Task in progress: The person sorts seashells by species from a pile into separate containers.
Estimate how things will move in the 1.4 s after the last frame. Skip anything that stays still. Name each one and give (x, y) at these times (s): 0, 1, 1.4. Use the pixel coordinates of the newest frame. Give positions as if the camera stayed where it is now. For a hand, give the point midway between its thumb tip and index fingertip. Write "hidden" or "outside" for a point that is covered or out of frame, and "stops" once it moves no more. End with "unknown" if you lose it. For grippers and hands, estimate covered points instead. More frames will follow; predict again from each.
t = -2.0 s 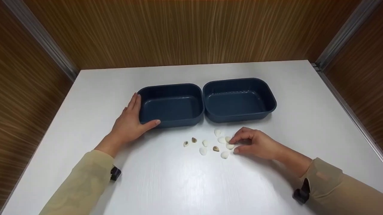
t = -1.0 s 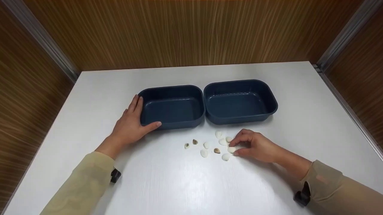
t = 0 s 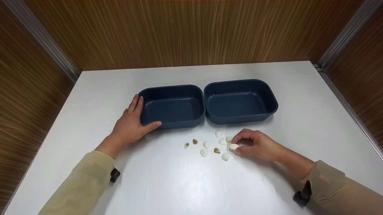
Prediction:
white seashell: (234, 147) (213, 119) (190, 101)
right hand: (237, 146) (218, 120) (194, 101)

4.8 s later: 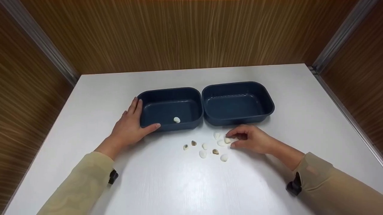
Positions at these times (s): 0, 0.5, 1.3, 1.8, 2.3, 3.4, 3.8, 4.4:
cream-white seashell: (227, 140) (227, 140) (227, 140) (227, 141) (228, 142) (231, 137) (221, 124) (196, 102)
right hand: (232, 140) (231, 141) (231, 141) (231, 141) (232, 142) (235, 137) (225, 125) (201, 103)

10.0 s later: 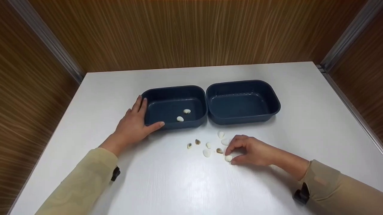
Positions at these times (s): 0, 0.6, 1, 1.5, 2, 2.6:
white seashell: (229, 158) (229, 158) (230, 157) (231, 151) (229, 137) (211, 113)
right hand: (232, 157) (231, 157) (233, 157) (235, 151) (233, 136) (216, 114)

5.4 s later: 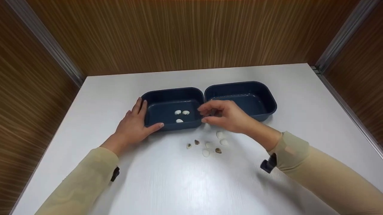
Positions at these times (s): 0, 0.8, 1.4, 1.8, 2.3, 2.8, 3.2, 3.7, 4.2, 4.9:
right hand: (205, 116) (228, 137) (229, 141) (228, 142) stops

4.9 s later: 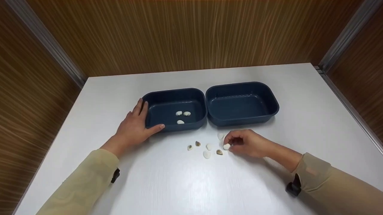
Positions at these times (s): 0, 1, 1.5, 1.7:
white seashell: (227, 146) (229, 143) (223, 127) (218, 116)
right hand: (231, 146) (233, 143) (227, 128) (221, 117)

